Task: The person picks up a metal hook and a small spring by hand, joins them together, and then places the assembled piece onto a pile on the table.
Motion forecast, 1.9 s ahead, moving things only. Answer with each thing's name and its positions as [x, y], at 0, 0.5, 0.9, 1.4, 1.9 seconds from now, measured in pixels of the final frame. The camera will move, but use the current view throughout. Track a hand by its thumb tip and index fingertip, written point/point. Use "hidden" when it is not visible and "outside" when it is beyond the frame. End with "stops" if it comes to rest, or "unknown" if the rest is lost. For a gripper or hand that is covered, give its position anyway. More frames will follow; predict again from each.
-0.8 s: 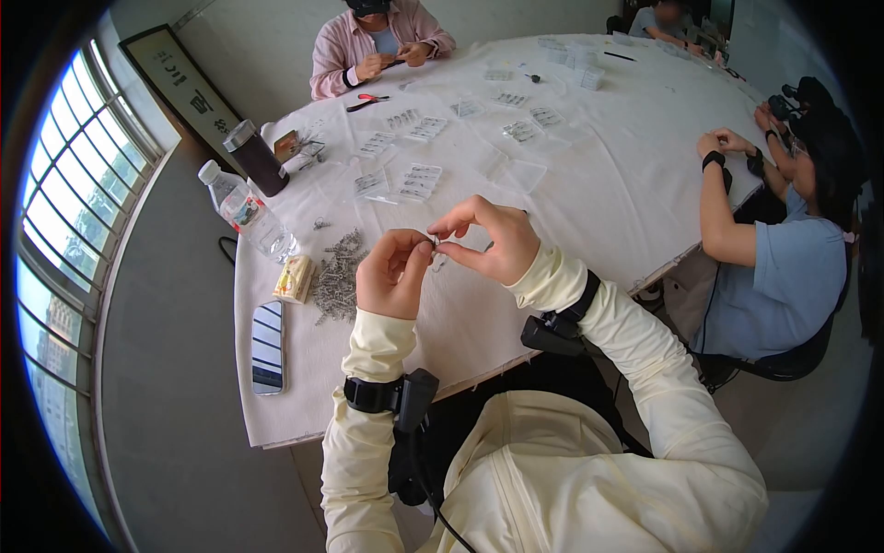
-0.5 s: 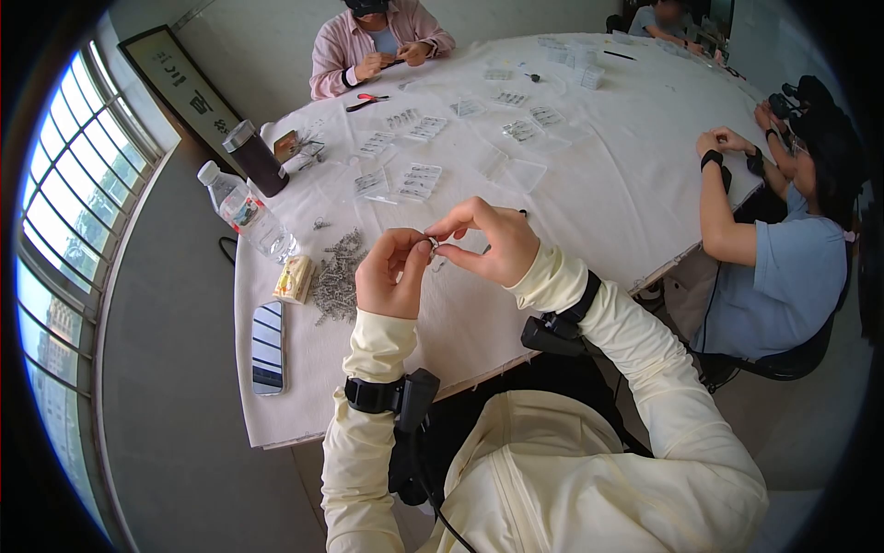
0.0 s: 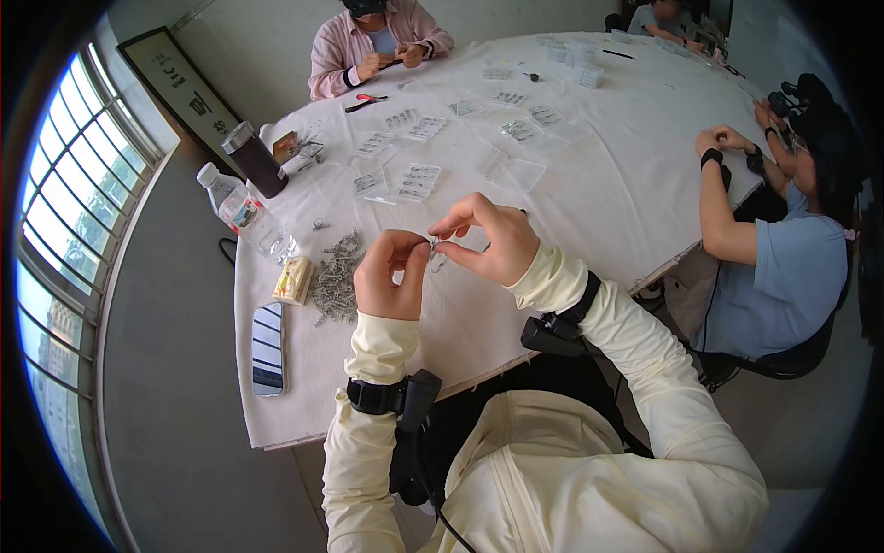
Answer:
left hand: [421, 248]/[419, 244] [412, 242]/[418, 242] [418, 245]/[421, 245] [422, 246]/[425, 247] [401, 242]/[412, 237]
right hand: [441, 249]/[452, 221] [451, 228]/[460, 217] [439, 245]/[440, 240] [448, 231]/[446, 230] [436, 265]/[432, 242]

